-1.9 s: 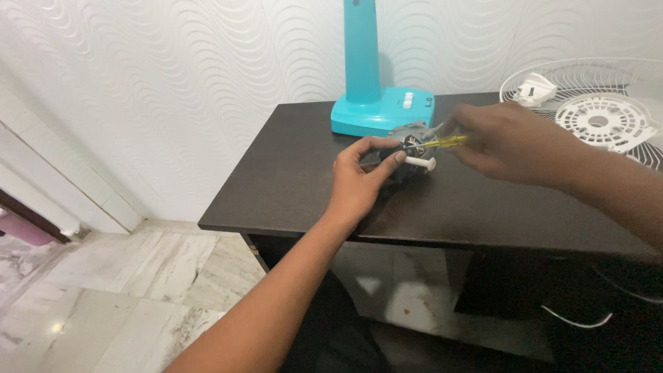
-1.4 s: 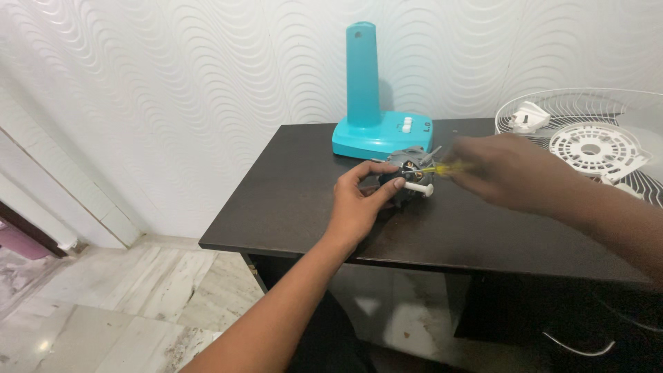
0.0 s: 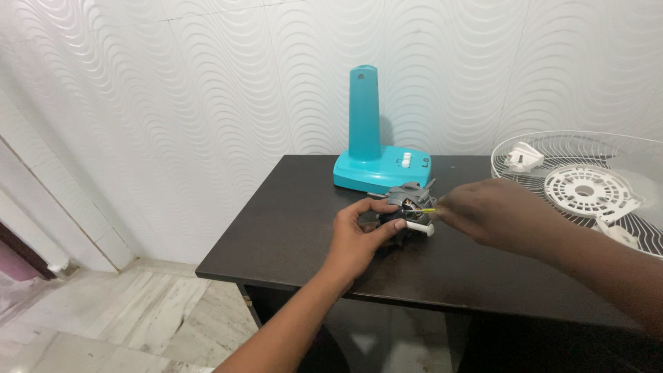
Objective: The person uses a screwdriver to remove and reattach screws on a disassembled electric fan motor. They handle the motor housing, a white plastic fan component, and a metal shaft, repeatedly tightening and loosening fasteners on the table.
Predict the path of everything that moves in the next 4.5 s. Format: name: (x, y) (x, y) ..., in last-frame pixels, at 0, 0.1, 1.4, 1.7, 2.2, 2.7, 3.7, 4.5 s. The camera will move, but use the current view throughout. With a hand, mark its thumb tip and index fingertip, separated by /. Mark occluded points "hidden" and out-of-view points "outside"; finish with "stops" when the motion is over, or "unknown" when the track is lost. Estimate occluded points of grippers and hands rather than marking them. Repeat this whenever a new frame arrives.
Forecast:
right hand: (436, 220)/(439, 209) (439, 210)/(448, 213) (444, 220)/(444, 209) (441, 219)/(439, 207) (440, 222)/(442, 212) (435, 218)/(446, 213) (437, 217)/(447, 211) (440, 219)/(459, 222)

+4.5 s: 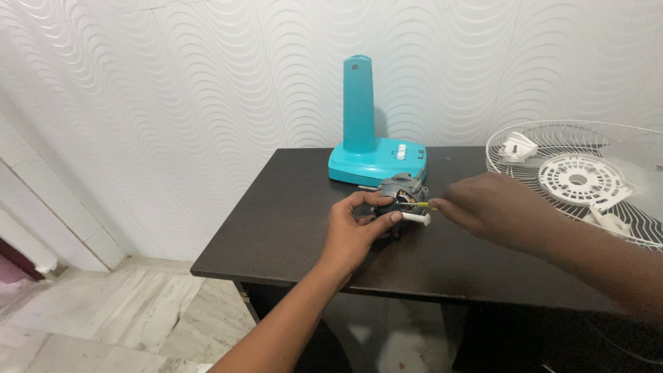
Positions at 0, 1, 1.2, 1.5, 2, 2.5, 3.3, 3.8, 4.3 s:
yellow-handled screwdriver: (427, 205) (441, 202) (438, 200) stops
right hand: (439, 209)/(458, 212) (433, 219)/(431, 195) (436, 213)/(444, 199) (436, 214)/(437, 193) (438, 214)/(436, 195) (439, 213)/(435, 195) (441, 217)/(440, 196) stops

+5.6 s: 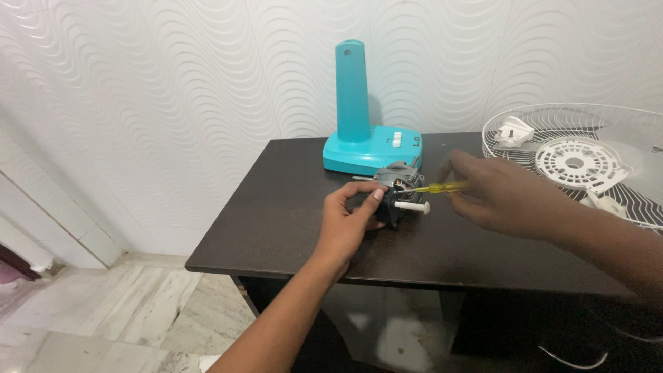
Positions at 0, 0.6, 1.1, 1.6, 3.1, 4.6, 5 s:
yellow-handled screwdriver: (436, 188) (436, 188) (438, 187) (433, 189) (425, 202) (430, 208) (423, 203)
left hand: (382, 192)/(386, 191) (380, 192)/(386, 190) (382, 193)/(386, 190) (393, 216)/(383, 191) (388, 224)/(384, 195) (396, 235)/(382, 199) (396, 228)/(380, 200)
right hand: (444, 201)/(441, 185) (448, 200)/(449, 182) (448, 200)/(446, 177) (443, 196)/(443, 174) (425, 199)/(440, 212) (412, 217)/(419, 211) (405, 212)/(408, 206)

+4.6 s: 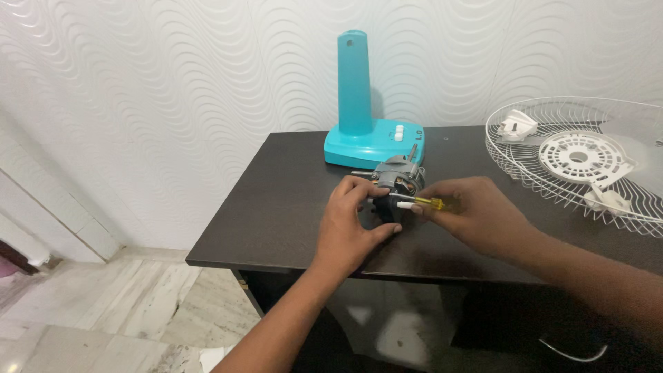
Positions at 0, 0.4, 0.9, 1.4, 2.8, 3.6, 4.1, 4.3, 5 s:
yellow-handled screwdriver: (432, 203) (426, 197) (428, 198) (425, 188) (430, 200) (427, 194) (417, 192) (429, 193) (418, 192)
left hand: (398, 230)/(384, 194) (398, 223)/(382, 195) (391, 222)/(375, 194) (386, 216)/(377, 192) (390, 218)/(378, 197) stops
right hand: (414, 212)/(422, 206) (407, 207)/(410, 201) (410, 218)/(422, 205) (431, 196)/(433, 188) (427, 219)/(421, 190) (429, 207)/(434, 196) (430, 200)/(444, 197) (430, 204)/(431, 189) (427, 203)/(437, 193)

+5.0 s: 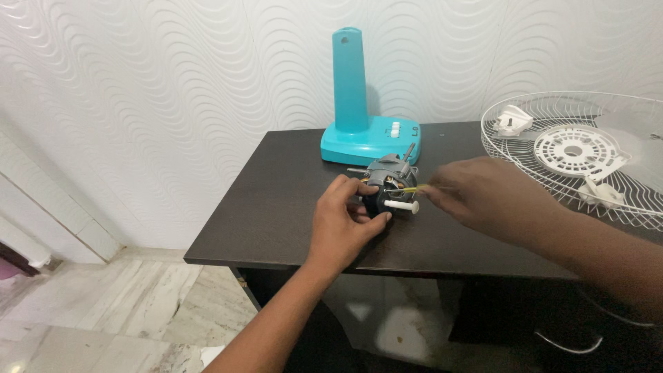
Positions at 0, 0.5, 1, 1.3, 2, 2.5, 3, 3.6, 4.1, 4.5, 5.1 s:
yellow-handled screwdriver: (415, 190) (426, 192) (429, 193) (416, 194) (432, 195) (485, 199) (508, 203) (512, 211) stops
grey metal fan motor: (390, 179) (390, 179) (390, 180) (391, 181) (392, 181) (397, 184) (394, 185) (400, 185) (401, 183) (401, 186) (367, 211)
round white slotted plastic motor cover: (574, 151) (574, 151) (574, 151) (574, 151) (574, 151) (574, 151) (574, 151) (574, 151) (574, 151) (568, 149) (523, 125)
left hand: (388, 218)/(375, 196) (388, 218)/(375, 196) (389, 218)/(376, 195) (389, 217)/(376, 197) (389, 219)/(377, 197) (380, 210)/(377, 184) (358, 204)/(363, 175) (394, 242)/(391, 164) (394, 206)/(394, 159) (387, 193)/(393, 161) (350, 168)/(355, 175)
right hand: (424, 200)/(434, 190) (429, 208)/(431, 181) (431, 210)/(431, 183) (431, 198)/(447, 197) (428, 208)/(428, 189) (482, 215)/(495, 202) (480, 214)/(487, 201) (482, 208)/(490, 190) (544, 143)/(565, 108) (549, 169)/(542, 126) (529, 93)/(482, 97)

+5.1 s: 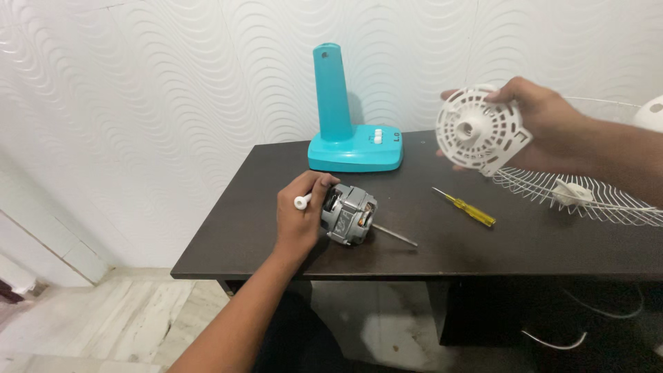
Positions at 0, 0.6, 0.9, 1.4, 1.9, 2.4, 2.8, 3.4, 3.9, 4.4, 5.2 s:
grey metal fan motor: (347, 213) (328, 195) (329, 191) (358, 179) (348, 183) (308, 163) (337, 174) (344, 179) (344, 184) (337, 178) (385, 151)
round white slotted plastic motor cover: (479, 128) (427, 214) (413, 217) (413, 217) (413, 217) (419, 212) (417, 120) (384, 153) (362, 170) (347, 156) (388, 128)
left hand: (329, 173)/(335, 180) (297, 167)/(310, 189) (299, 164)/(322, 185) (358, 182)/(347, 176) (344, 183)/(329, 174) (284, 158)/(312, 153) (328, 172)/(322, 169) (337, 180)/(320, 177) (340, 185)/(327, 173) (316, 174)/(329, 156) (366, 164)/(361, 152)
right hand: (487, 100)/(449, 105) (421, 192)/(420, 180) (380, 212)/(381, 170) (377, 208)/(377, 172) (383, 220)/(379, 175) (411, 217)/(417, 199) (432, 122)/(422, 121) (393, 150)/(391, 139) (368, 173)/(366, 155) (366, 165)/(375, 115) (379, 171)/(381, 158)

